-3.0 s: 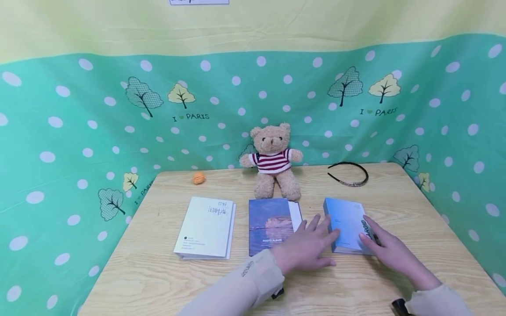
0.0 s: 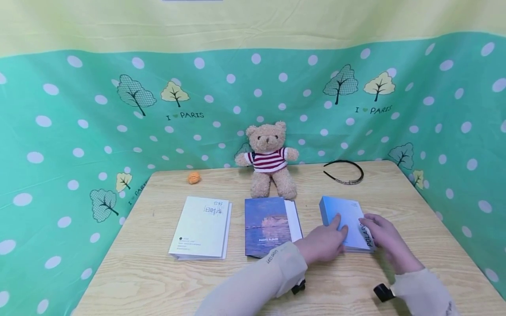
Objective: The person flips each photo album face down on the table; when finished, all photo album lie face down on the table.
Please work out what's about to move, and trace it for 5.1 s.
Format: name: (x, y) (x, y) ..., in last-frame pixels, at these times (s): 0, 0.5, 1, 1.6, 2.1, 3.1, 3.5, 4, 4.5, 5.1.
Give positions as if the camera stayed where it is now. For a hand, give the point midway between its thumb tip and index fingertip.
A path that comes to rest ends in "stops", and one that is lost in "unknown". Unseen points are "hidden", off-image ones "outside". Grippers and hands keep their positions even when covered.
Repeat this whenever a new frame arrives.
left hand: (347, 239) (348, 238) (347, 238) (347, 238) (348, 238) (352, 230) (353, 229) (355, 228) (359, 226) (365, 227)

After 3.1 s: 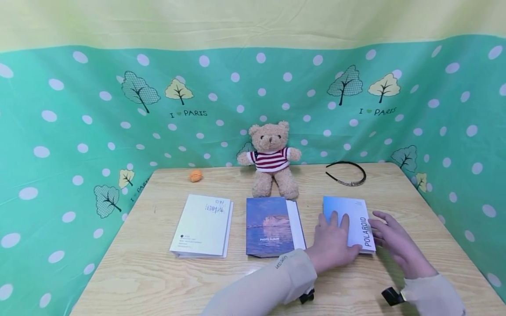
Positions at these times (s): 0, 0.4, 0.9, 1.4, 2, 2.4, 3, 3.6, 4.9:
left hand: (354, 232) (355, 231) (357, 229) (361, 228) (367, 229) (366, 223) (360, 218) (357, 213) (351, 213)
right hand: (372, 217) (371, 215) (373, 213) (370, 213) (365, 211) (363, 210) (359, 206) (357, 207) (354, 218)

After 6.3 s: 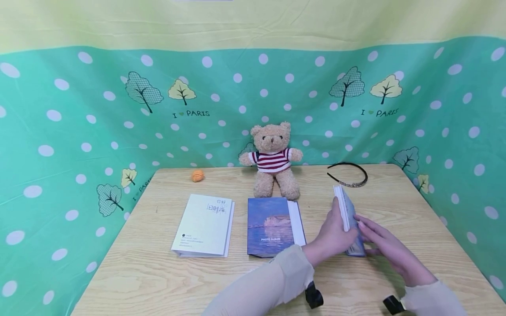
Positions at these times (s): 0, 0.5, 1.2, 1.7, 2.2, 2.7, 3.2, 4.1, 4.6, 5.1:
left hand: (346, 214) (344, 215) (343, 215) (345, 214) (346, 216) (343, 219) (341, 223) (337, 229) (333, 231) (333, 234)
right hand: (358, 221) (357, 223) (356, 225) (356, 229) (357, 229) (356, 229) (357, 229) stops

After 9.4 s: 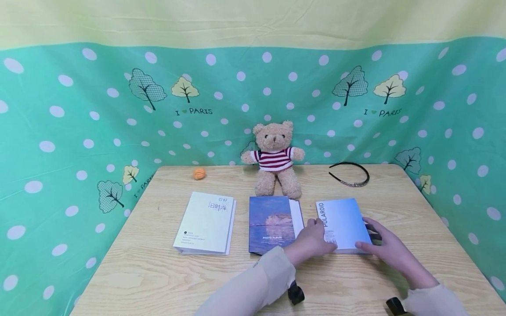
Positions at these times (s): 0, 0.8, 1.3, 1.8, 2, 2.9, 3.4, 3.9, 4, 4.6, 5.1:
left hand: (328, 234) (322, 232) (317, 230) (314, 229) (313, 229) (296, 227) (286, 230) (279, 233) (278, 234) stops
right hand: (358, 232) (357, 228) (358, 226) (356, 227) (356, 227) (357, 222) (350, 220) (338, 222) (336, 222) (324, 223) (310, 227)

